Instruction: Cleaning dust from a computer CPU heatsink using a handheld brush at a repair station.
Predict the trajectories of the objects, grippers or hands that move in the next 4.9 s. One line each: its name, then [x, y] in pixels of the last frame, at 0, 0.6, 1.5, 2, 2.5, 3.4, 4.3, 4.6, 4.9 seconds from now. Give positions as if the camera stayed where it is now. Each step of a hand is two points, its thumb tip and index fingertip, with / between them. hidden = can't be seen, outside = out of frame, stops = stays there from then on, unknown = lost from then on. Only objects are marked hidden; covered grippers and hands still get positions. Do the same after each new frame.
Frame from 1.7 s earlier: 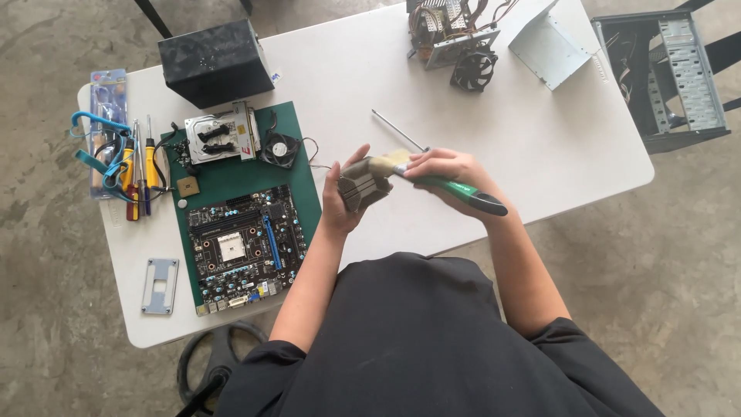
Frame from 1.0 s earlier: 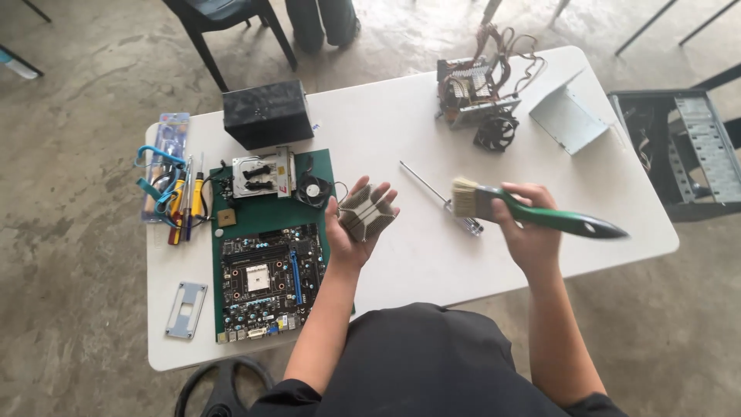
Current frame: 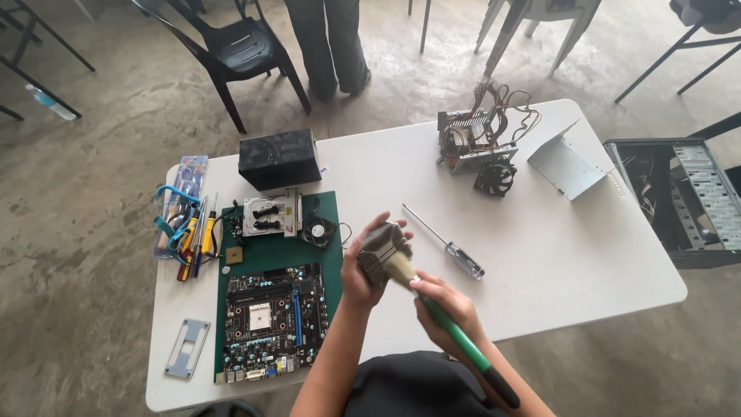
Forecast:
green-handled paintbrush: [443, 320] [452, 313] [446, 319] [441, 330] [449, 342] [458, 347] [465, 321] [437, 323] [447, 334]
left hand: [357, 238]/[388, 215] [359, 232]/[388, 206] [354, 230]/[386, 199] [346, 240]/[378, 213] [351, 246]/[387, 219] [358, 247]/[390, 220] [361, 248]/[390, 222] [347, 248]/[375, 224] [345, 250]/[372, 225]
right hand: [419, 300]/[412, 286] [421, 293]/[416, 276] [417, 298]/[421, 285] [409, 313]/[410, 298] [410, 326]/[412, 307] [424, 321]/[423, 307] [425, 303]/[416, 282] [402, 307]/[388, 296] [410, 314]/[400, 301]

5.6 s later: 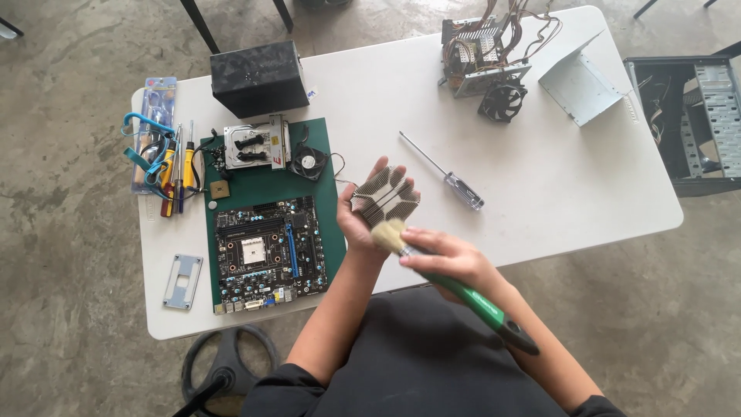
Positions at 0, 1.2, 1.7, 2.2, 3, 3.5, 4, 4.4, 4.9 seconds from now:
green-handled paintbrush: [454, 286] [461, 270] [446, 285] [454, 268] [442, 282] [446, 273] [456, 265] [442, 265] [435, 256]
right hand: [418, 269]/[405, 265] [430, 258]/[417, 251] [414, 279]/[399, 274] [427, 259]/[414, 253] [416, 274]/[401, 267] [418, 268]/[406, 262] [425, 263]/[415, 254] [416, 259]/[405, 252] [411, 245]/[400, 237]

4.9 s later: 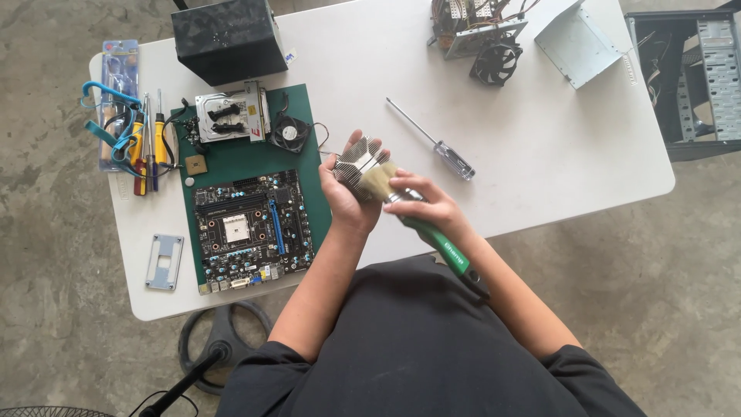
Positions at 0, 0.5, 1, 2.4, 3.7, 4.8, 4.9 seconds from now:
finned metal CPU heatsink: [361, 167] [356, 176] [362, 174] [369, 170] [363, 151] [394, 149] [399, 150]
green-handled paintbrush: [424, 229] [451, 231] [424, 244] [459, 222] [477, 194] [524, 197] [540, 194]
left hand: [332, 155]/[359, 131] [328, 170]/[352, 148] [331, 162]/[360, 142] [343, 157]/[366, 139] [331, 135]/[362, 109] [358, 138]/[384, 106] [364, 136]/[395, 109]
right hand: [398, 219]/[387, 210] [413, 215]/[408, 209] [398, 238]/[385, 232] [425, 201]/[422, 192] [443, 175]/[446, 152] [511, 178]/[496, 148] [551, 180]/[514, 147]

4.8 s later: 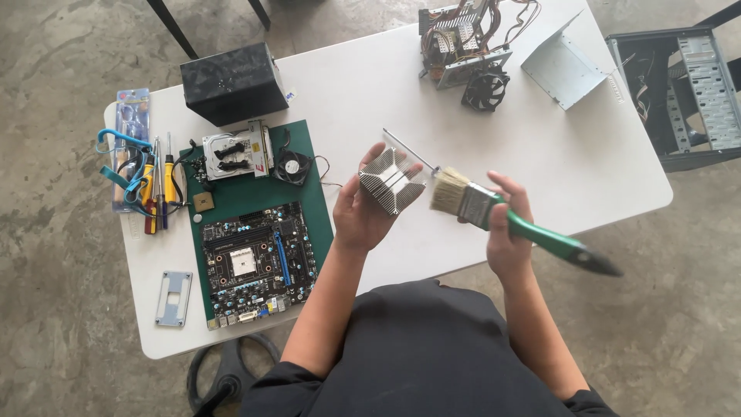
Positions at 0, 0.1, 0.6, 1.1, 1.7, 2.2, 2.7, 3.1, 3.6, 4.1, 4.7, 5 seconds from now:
finned metal CPU heatsink: [391, 182] [397, 183] [409, 191] [418, 178] [415, 182] [415, 188] [413, 202] [419, 205] [422, 207] [430, 212] [423, 216] [424, 224]
green-handled paintbrush: [519, 224] [534, 219] [451, 204] [465, 199] [465, 207] [458, 199] [455, 208] [460, 211] [464, 207] [472, 207] [473, 207] [462, 233]
left hand: [356, 174]/[380, 143] [362, 171]/[390, 145] [425, 202]/[411, 154] [402, 191]/[364, 151] [408, 192]/[404, 178] [404, 199]/[397, 184] [402, 238]/[404, 166] [408, 229]/[410, 180] [414, 230]/[412, 180] [424, 245]/[409, 173] [433, 248]/[409, 191] [433, 261]/[412, 195]
right hand: [504, 207]/[488, 177] [543, 207]/[505, 175] [429, 199]/[422, 188] [442, 190]/[435, 188] [441, 197]/[431, 192] [433, 194]/[426, 181] [428, 204]/[422, 194] [433, 209]/[431, 195] [427, 210]/[429, 201] [443, 204]/[431, 197] [463, 216]/[439, 179] [439, 290]/[448, 175]

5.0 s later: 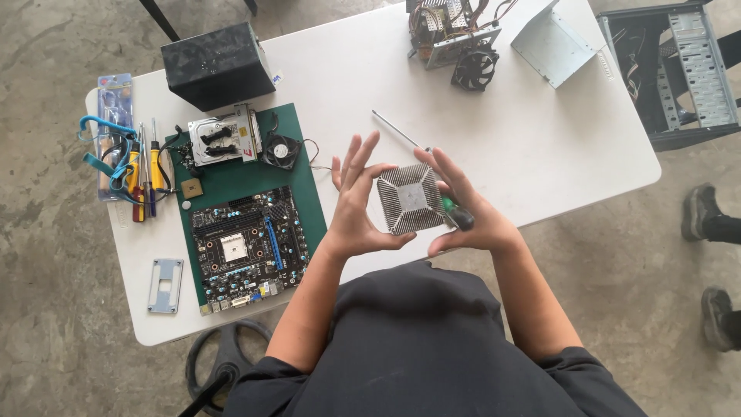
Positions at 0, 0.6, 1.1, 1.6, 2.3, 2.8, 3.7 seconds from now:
finned metal CPU heatsink: [411, 198] [410, 204] [416, 214] [410, 200] [342, 179] [362, 190] [362, 190]
green-handled paintbrush: [449, 206] [447, 202] [454, 211] [449, 212] [455, 236] [426, 219] [469, 220]
left hand: [421, 236]/[399, 170] [419, 239]/[397, 176] [418, 255]/[402, 184] [408, 238]/[368, 159] [302, 172]/[340, 156] [328, 176]/[365, 165] [357, 189]/[365, 170]
right hand: [427, 264]/[434, 147] [413, 243]/[439, 155] [421, 258]/[415, 187] [410, 242]/[443, 153] [419, 225]/[414, 202] [392, 211]/[388, 203] [445, 210]/[446, 198]

